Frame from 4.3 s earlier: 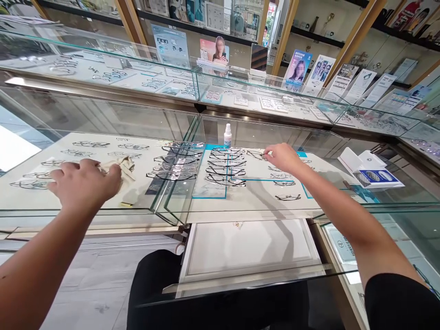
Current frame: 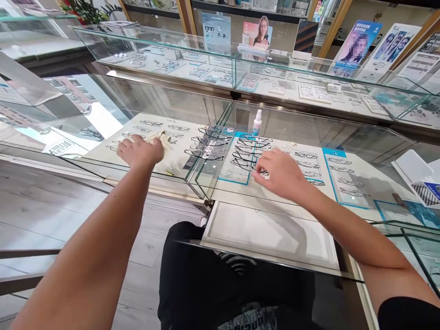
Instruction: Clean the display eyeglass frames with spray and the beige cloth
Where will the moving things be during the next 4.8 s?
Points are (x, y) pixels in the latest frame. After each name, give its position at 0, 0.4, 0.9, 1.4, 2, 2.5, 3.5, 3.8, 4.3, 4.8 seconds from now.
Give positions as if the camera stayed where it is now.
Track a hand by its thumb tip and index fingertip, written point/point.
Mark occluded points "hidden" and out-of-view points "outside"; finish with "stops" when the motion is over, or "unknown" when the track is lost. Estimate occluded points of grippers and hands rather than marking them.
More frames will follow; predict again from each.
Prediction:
beige cleaning cloth: (160, 145) (164, 143) stops
two black-rimmed eyeglass frames: (246, 163) (248, 162) (245, 178) (260, 211) (266, 184) (266, 180) stops
right hand: (251, 174)/(258, 178) (252, 164)/(255, 166) (257, 184)/(259, 185) (269, 217)/(270, 216) (272, 187)/(271, 189) (270, 183)/(269, 183) (268, 179)/(267, 176) (269, 183)/(270, 184) (270, 186)/(269, 191) (271, 187)/(269, 191)

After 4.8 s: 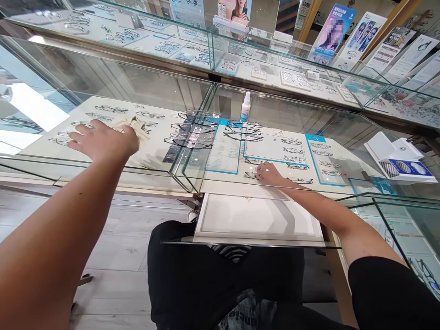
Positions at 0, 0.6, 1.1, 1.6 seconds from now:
right hand: (259, 176)/(258, 180) (241, 221)/(251, 223) (244, 136)/(243, 136) (248, 136)/(247, 139)

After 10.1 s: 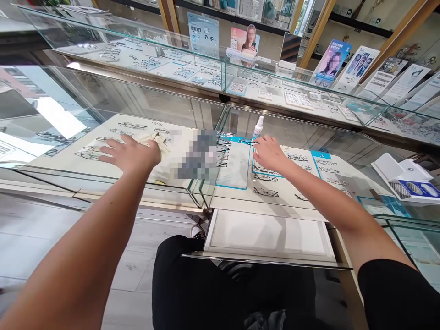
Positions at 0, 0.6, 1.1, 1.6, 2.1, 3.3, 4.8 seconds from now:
black eyeglass frame: (255, 143) (240, 236) (257, 187) (266, 156) stops
dark eyeglass frames with tags: (208, 161) (208, 161) (208, 161) (208, 161) (208, 161) (204, 162) (234, 181)
left hand: (156, 140)/(121, 138) (152, 141)/(121, 137) (149, 140)/(118, 137) (147, 140)/(114, 138) (147, 141)/(111, 139) (152, 143)/(129, 143) (154, 143)/(129, 141)
right hand: (252, 152)/(254, 153) (261, 263)/(242, 242) (257, 201)/(255, 187) (260, 162)/(265, 155) (259, 155)/(262, 155) (209, 162)/(211, 162) (238, 180)/(237, 182)

